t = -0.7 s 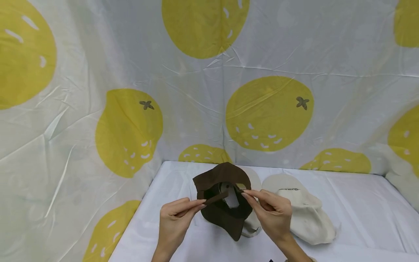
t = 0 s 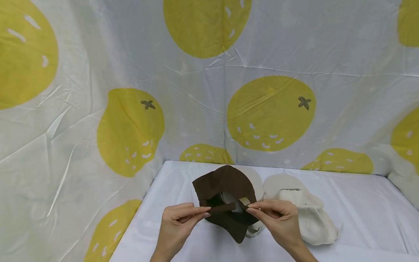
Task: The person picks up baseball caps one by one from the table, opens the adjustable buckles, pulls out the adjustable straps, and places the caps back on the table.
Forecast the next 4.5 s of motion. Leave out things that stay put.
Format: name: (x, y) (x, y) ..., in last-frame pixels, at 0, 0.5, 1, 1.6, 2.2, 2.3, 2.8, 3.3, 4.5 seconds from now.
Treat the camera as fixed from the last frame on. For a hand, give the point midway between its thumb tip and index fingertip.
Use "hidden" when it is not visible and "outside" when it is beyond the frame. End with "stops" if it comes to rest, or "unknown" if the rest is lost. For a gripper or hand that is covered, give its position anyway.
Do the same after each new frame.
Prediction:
dark brown baseball cap: (225, 198) (227, 200) (228, 203) (228, 211) (225, 218) (225, 219) (225, 224) (225, 226) (224, 234)
left hand: (204, 214) (204, 216) (201, 201) (203, 195) (205, 195) (206, 196) (208, 199) (210, 202) (210, 208)
right hand: (246, 211) (249, 224) (250, 231) (251, 246) (250, 251) (251, 252) (252, 256) stops

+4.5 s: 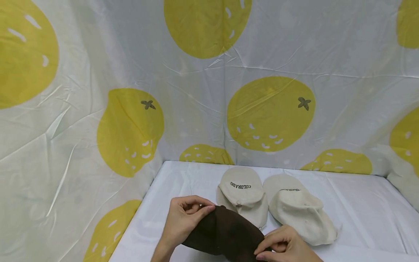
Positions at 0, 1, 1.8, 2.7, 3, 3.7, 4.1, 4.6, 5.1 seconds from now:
dark brown baseball cap: (224, 234) (227, 239) (227, 241) (227, 243) (224, 237) (210, 205) (203, 190) (200, 176) (198, 173)
left hand: (210, 208) (216, 215) (213, 219) (210, 219) (207, 212) (194, 184) (189, 169) (187, 155) (185, 153)
right hand: (254, 256) (235, 220) (234, 222) (233, 223) (230, 216) (213, 185) (205, 172) (201, 158) (197, 155)

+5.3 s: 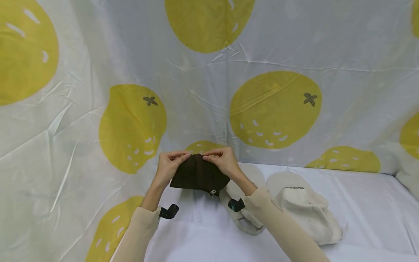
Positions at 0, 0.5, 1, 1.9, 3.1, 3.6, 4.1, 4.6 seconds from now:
dark brown baseball cap: (199, 174) (199, 185) stops
left hand: (185, 154) (184, 169) (182, 177) (180, 182) (189, 179) (208, 187) (221, 194) (228, 200)
right hand: (198, 157) (197, 170) (194, 179) (193, 183) (226, 178) (240, 185) (245, 195) (245, 201)

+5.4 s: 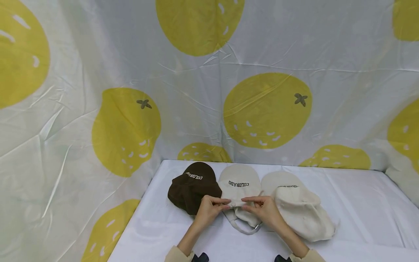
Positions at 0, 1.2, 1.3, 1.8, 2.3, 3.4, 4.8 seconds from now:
cream COLORADO baseball cap: (240, 198) (241, 198) (240, 198) (242, 202) (245, 211) (244, 227) (239, 226)
left hand: (227, 206) (228, 204) (228, 204) (228, 200) (230, 195) (230, 201) (225, 198)
right hand: (238, 205) (237, 204) (237, 203) (240, 200) (243, 197) (246, 201) (248, 202)

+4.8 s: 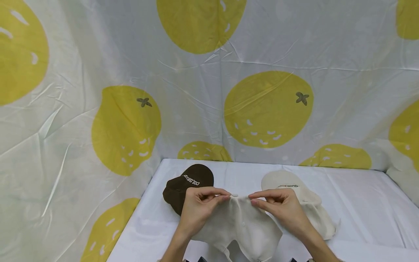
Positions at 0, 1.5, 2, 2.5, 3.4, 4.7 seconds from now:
cream COLORADO baseball cap: (240, 226) (221, 205) (219, 204) (220, 205) (232, 216) (240, 203)
left hand: (226, 198) (197, 178) (195, 177) (197, 178) (218, 188) (232, 203)
right hand: (248, 202) (252, 219) (249, 219) (251, 218) (263, 207) (256, 202)

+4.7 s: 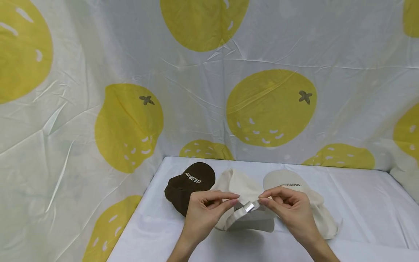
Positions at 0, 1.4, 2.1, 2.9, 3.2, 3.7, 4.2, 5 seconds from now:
left hand: (234, 201) (248, 210) (244, 206) (242, 203) (238, 200) (243, 204) (243, 207) (241, 207)
right hand: (258, 201) (252, 207) (253, 206) (247, 208) (249, 205) stops

